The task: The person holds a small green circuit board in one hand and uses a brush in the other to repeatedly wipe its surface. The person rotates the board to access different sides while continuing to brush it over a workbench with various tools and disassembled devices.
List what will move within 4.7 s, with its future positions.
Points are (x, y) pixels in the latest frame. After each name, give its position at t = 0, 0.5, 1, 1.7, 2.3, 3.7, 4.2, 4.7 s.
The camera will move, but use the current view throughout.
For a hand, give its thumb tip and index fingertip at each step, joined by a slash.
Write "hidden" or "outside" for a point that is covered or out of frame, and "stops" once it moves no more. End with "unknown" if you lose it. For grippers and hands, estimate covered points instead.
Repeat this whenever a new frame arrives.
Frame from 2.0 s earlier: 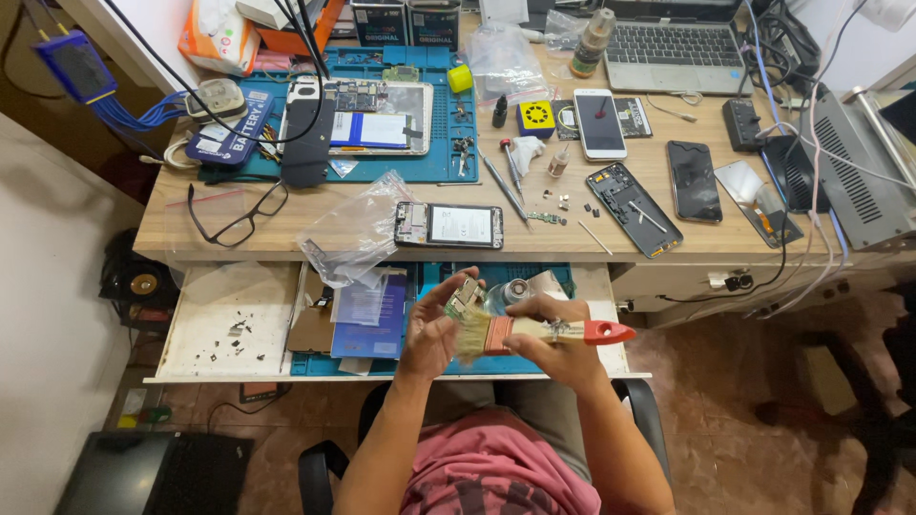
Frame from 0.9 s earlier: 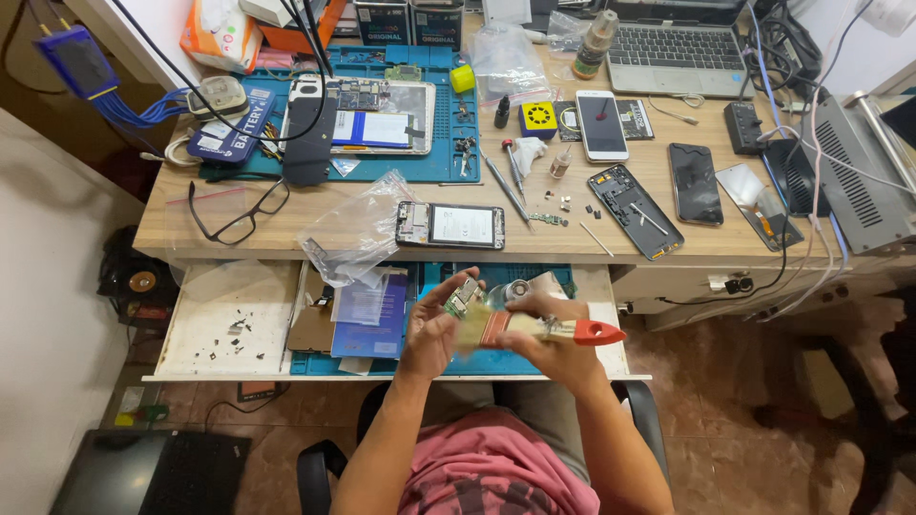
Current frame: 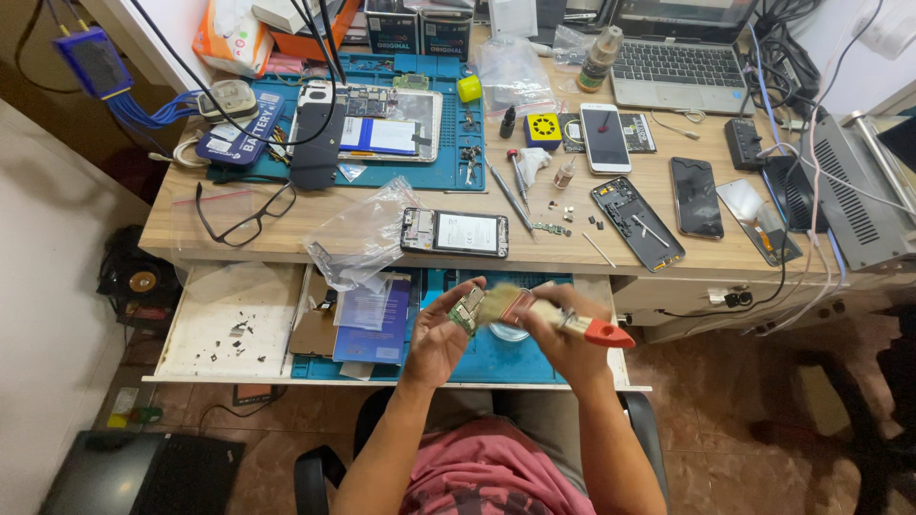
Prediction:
paintbrush with red-tipped wooden handle: (554, 318) (544, 319) (539, 328) (527, 350) (529, 345) (549, 314) (546, 314) (526, 329)
left hand: (452, 325)/(469, 282) (452, 328)/(461, 271) (451, 332)/(464, 274) (440, 318)/(458, 273) (446, 317)/(460, 276) (437, 318)/(449, 272) (431, 314)/(445, 273) (436, 314)/(454, 276)
right hand: (516, 309)/(531, 294) (512, 310)/(524, 292) (490, 322)/(507, 301) (496, 346)/(489, 337) (498, 337)/(484, 330) (508, 309)/(538, 284) (503, 307)/(531, 290) (479, 330)/(505, 304)

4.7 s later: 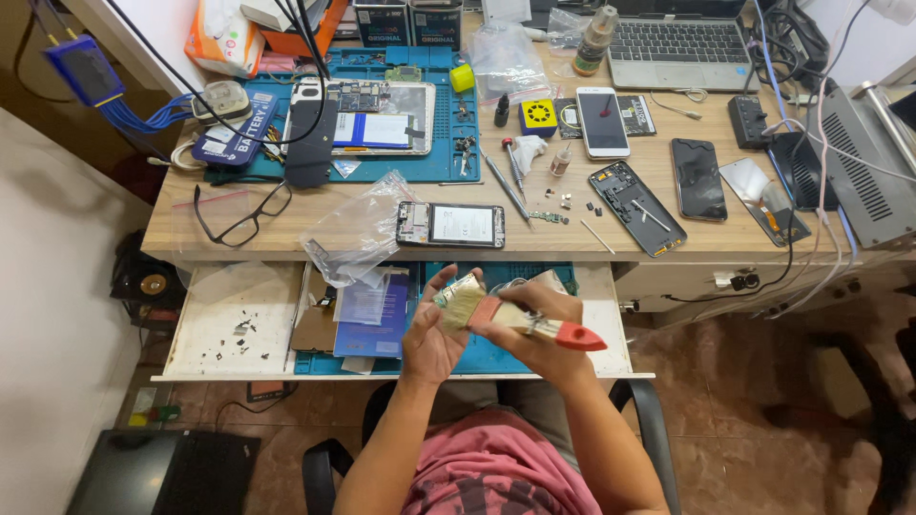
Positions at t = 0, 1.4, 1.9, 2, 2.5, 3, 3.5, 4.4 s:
paintbrush with red-tipped wooden handle: (521, 320) (532, 345) (527, 347) (513, 355) (524, 348) (519, 353) (519, 356) (510, 365)
left hand: (433, 308)/(451, 269) (439, 306)/(451, 267) (452, 307)/(448, 271) (471, 310)/(453, 279) (457, 303)/(436, 274) (454, 306)/(449, 276) (449, 312)/(452, 275) (455, 306)/(449, 284)
right hand: (474, 323)/(500, 296) (491, 337)/(486, 327) (500, 338)/(491, 326) (484, 349)/(472, 329) (500, 339)/(492, 303) (492, 349)/(485, 303) (491, 352)/(484, 306) (489, 363)/(481, 312)

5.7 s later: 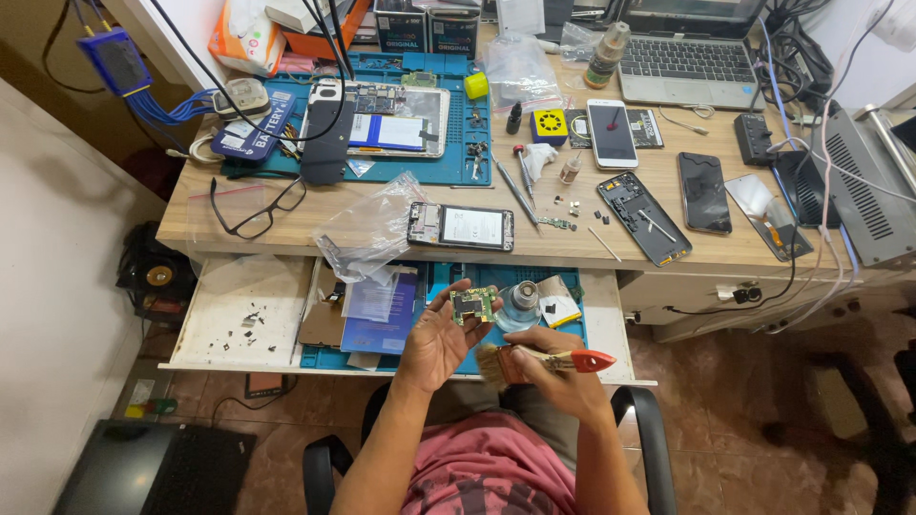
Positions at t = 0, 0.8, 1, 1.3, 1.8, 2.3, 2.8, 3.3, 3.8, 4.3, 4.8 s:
paintbrush with red-tipped wooden handle: (541, 362) (489, 350) (495, 353) (522, 336) (579, 324) (547, 320) (531, 317) (524, 329) (537, 324) (540, 314) (527, 318)
left hand: (450, 303)/(468, 279) (465, 312)/(479, 286) (466, 315)/(481, 287) (471, 317)/(486, 292) (453, 312)/(477, 288) (453, 310)/(474, 298) (446, 306)/(466, 292) (451, 307)/(468, 295) (449, 310)/(466, 299) (446, 308)/(467, 294) (444, 304)/(463, 293)
right hand: (517, 351)/(501, 338) (485, 338)/(469, 308) (479, 335)/(471, 316) (496, 327)/(483, 312) (577, 305)/(547, 290) (512, 318)/(508, 303) (510, 317)/(506, 305) (499, 328)/(493, 315) (504, 323)/(498, 305) (515, 310)/(510, 298) (509, 318)/(504, 307)

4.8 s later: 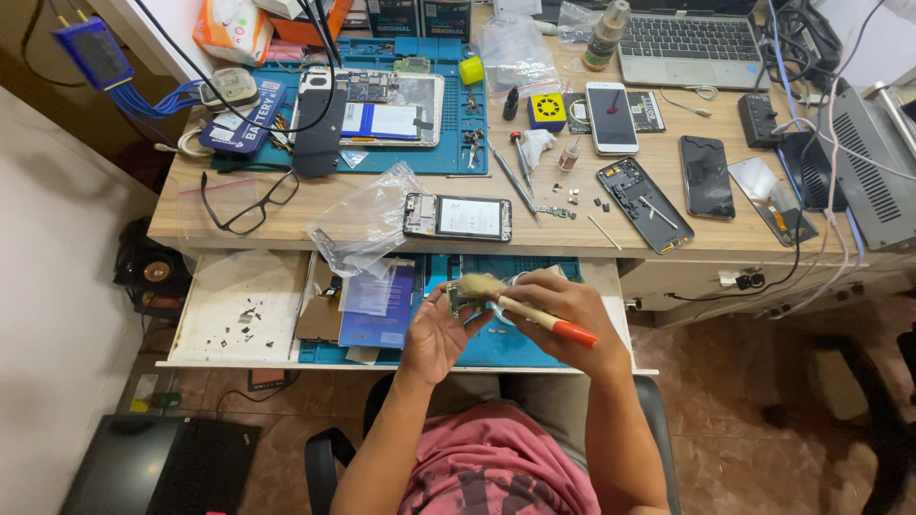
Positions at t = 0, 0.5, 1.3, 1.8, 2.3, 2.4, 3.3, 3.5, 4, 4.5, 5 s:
left hand: (442, 297)/(461, 285) (446, 297)/(467, 284) (445, 298)/(460, 289) (442, 299)/(456, 291) (441, 297)/(457, 286) (442, 296)/(458, 287) (435, 291)/(451, 265) (441, 291)/(458, 264) (443, 291)/(458, 265) (449, 297)/(458, 272) (449, 300)/(459, 272)
right hand: (507, 310)/(502, 299) (491, 313)/(487, 303) (498, 305)/(489, 290) (510, 297)/(501, 286) (497, 304)/(491, 293) (504, 300)/(495, 289) (497, 305)/(488, 294) (499, 299)/(494, 282) (489, 320)/(482, 299) (495, 303)/(494, 282) (492, 312)/(489, 299)

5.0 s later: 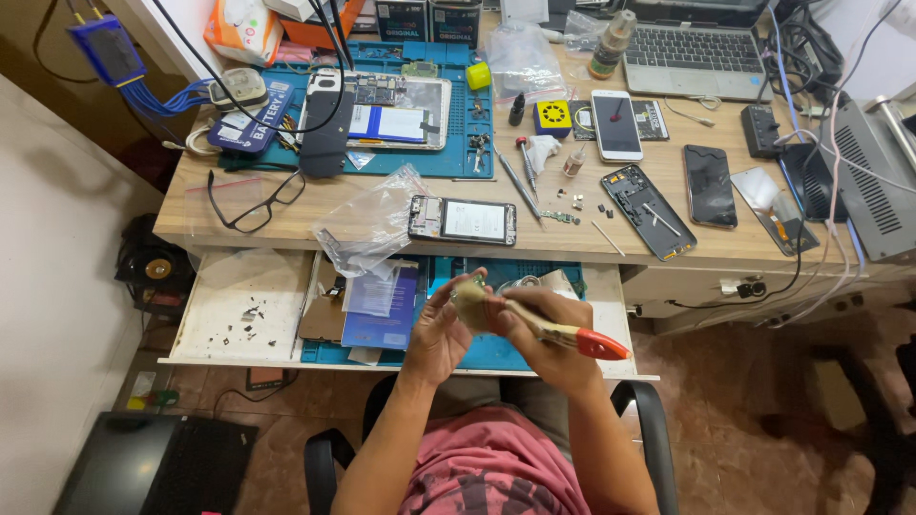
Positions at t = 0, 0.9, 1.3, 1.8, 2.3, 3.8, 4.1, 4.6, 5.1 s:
paintbrush with red-tipped wooden handle: (537, 323) (533, 322) (518, 329) (546, 329) (545, 325) (534, 321) stops

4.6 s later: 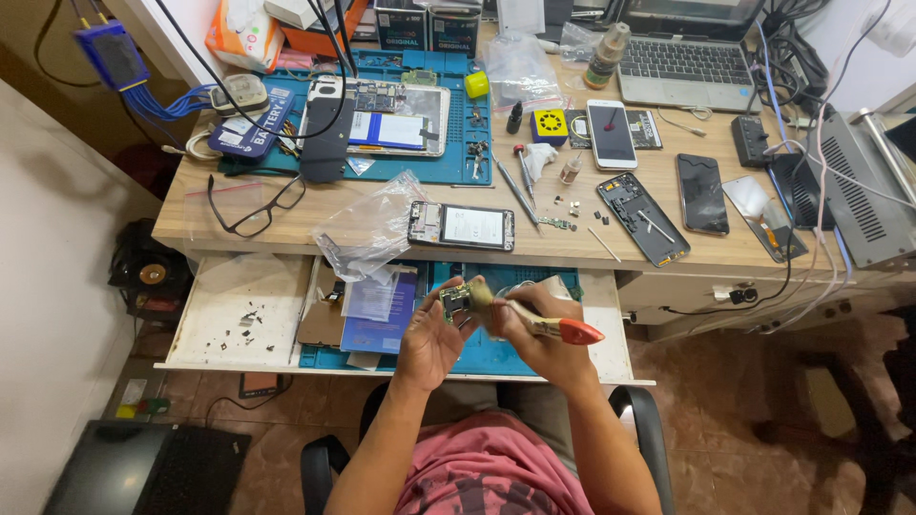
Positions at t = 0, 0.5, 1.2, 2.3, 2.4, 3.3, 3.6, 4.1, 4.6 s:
small green circuit board: (459, 300) (457, 298) (458, 306) (458, 302) (461, 305) (464, 300) (470, 301) (488, 297) (489, 301)
paintbrush with red-tipped wooden handle: (532, 319) (530, 317) (510, 320) (534, 313) (514, 323) (521, 323) (567, 334) (639, 396) (585, 346)
left hand: (439, 303)/(457, 276) (438, 303)/(455, 276) (435, 298)/(461, 286) (434, 299)/(453, 284) (438, 296)/(460, 282) (440, 295)/(463, 280) (443, 300)/(468, 282) (466, 298)/(487, 283) (467, 300)/(489, 277)
right hand: (503, 306)/(502, 298) (504, 303)/(504, 293) (479, 320)/(470, 302) (502, 310)/(490, 296) (486, 321)/(474, 306) (489, 314)/(482, 301) (537, 331)/(546, 305) (613, 387)/(626, 362) (560, 335)/(569, 309)

